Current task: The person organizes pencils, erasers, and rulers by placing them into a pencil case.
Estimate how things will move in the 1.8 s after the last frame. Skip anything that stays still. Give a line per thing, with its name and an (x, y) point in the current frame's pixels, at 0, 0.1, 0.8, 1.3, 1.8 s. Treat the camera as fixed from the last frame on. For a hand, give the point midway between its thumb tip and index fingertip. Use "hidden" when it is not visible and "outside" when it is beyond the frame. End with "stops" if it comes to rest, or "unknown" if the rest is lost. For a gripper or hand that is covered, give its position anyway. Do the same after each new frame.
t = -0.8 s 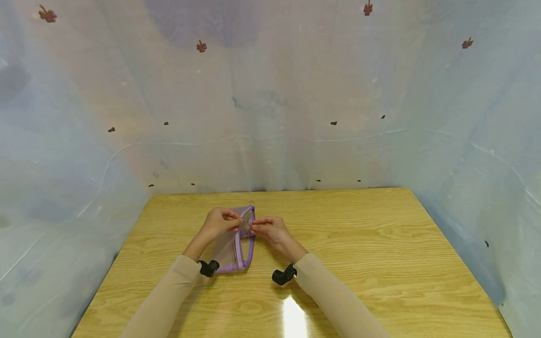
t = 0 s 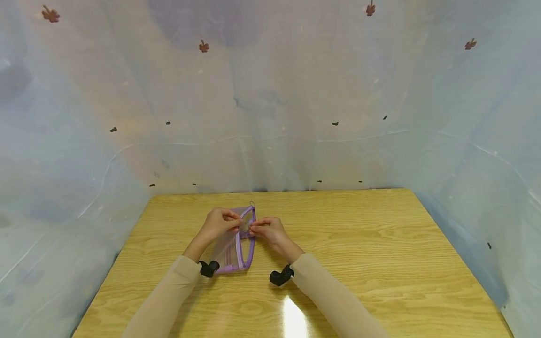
right hand: (247, 226) (247, 227) (252, 223) (260, 221) (273, 220)

